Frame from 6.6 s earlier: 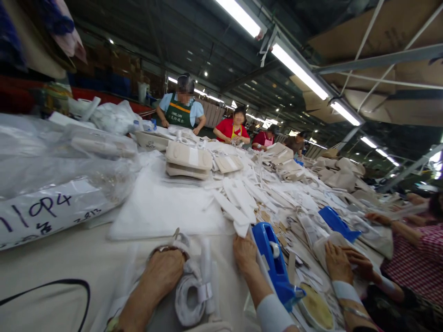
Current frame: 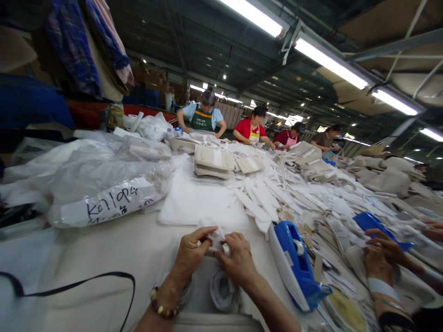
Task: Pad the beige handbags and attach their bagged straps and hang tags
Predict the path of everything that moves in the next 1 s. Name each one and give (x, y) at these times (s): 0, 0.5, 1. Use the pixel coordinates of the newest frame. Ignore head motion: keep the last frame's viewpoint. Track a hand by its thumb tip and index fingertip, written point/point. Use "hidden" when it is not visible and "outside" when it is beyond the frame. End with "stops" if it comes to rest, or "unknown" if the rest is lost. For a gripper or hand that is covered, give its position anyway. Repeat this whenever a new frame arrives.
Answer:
white tissue paper strip: (216, 240) (199, 224) outside
left hand: (208, 240)/(216, 228) (191, 227)/(182, 212) (187, 220)/(189, 216)
right hand: (219, 252)/(218, 247) (201, 234)/(209, 243) outside

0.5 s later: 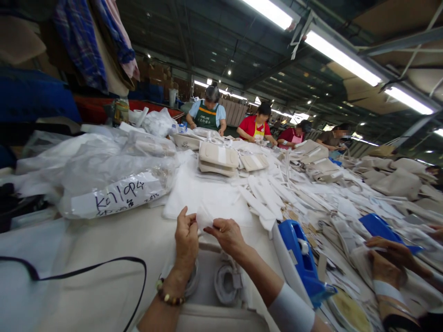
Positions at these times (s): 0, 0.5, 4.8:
beige handbag with wrapped handles: (218, 320) (218, 320) outside
white tissue paper strip: (204, 219) outside (214, 320)
left hand: (196, 222)/(187, 207) (193, 215)/(195, 211) outside
right hand: (206, 230)/(214, 238) outside outside/(217, 325)

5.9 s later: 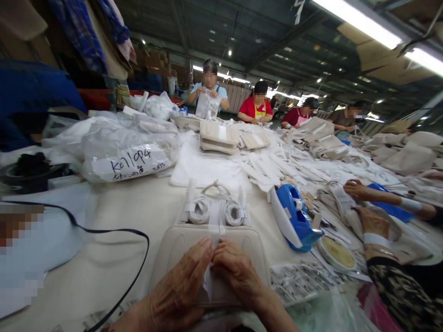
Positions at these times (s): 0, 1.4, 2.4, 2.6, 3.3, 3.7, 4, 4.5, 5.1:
white tissue paper strip: (212, 254) (215, 252) (210, 298) (207, 320) outside outside (215, 325) (215, 274) (216, 271)
left hand: (192, 292)/(211, 255) (203, 295)/(221, 256) (211, 288)/(222, 250) (205, 306)/(223, 253) (207, 307)/(222, 250) (210, 308)/(222, 249) (212, 301)/(222, 257) (212, 285)/(225, 272) (198, 306)/(217, 309)
right hand: (213, 263)/(211, 274) (210, 301)/(201, 300) outside/(222, 331) outside outside outside outside/(210, 331) (217, 249)/(219, 258) (224, 250)/(223, 259)

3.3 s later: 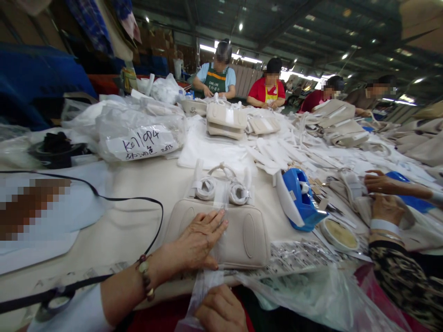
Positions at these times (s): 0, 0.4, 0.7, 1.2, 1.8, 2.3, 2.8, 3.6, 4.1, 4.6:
beige handbag with wrapped handles: (218, 234) (218, 234) (218, 236) (215, 236) (215, 235) (216, 236) (215, 230) (213, 229) stops
white tissue paper strip: (206, 284) (204, 289) (218, 278) (219, 241) (220, 238) (219, 236) (220, 218) (222, 222) stops
piece of clear tape: hidden hidden hidden hidden hidden hidden hidden hidden (326, 209) (319, 228)
left hand: (211, 268)/(226, 224) (214, 268)/(225, 223) (216, 264)/(226, 229) (216, 251)/(228, 241) (203, 265)/(220, 269) (201, 267)/(207, 280) (217, 242)/(219, 242) (215, 238)/(227, 226) stops
right hand: (203, 316)/(194, 318) (199, 324)/(190, 327) (228, 281)/(212, 279) (221, 219)/(222, 228) (227, 220)/(226, 229) (220, 211)/(225, 225) (220, 211)/(224, 223) (330, 196)/(328, 204) (333, 209)/(333, 213) (322, 225)/(320, 233)

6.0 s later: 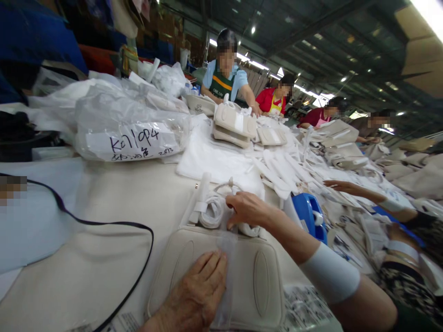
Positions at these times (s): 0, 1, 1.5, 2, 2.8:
beige handbag with wrapped handles: (216, 279) (219, 269) (219, 269) (219, 269) (217, 282)
white tissue paper strip: (226, 272) (227, 258) (228, 260) (229, 262) (225, 268)
piece of clear tape: hidden hidden (361, 268) (339, 286) (225, 237)
right hand: (228, 227)/(229, 210) (351, 243)/(341, 247) (366, 272)/(358, 272) (342, 287)/(336, 293) (235, 244)/(237, 249)

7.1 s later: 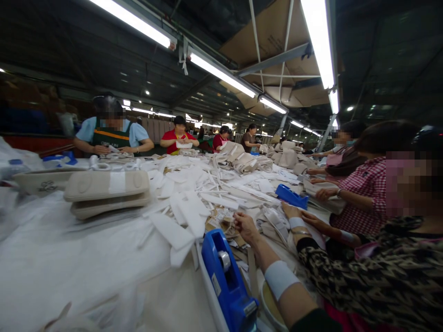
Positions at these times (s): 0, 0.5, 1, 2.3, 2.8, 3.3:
right hand: (231, 211)/(229, 213) (238, 197)/(242, 202) unknown

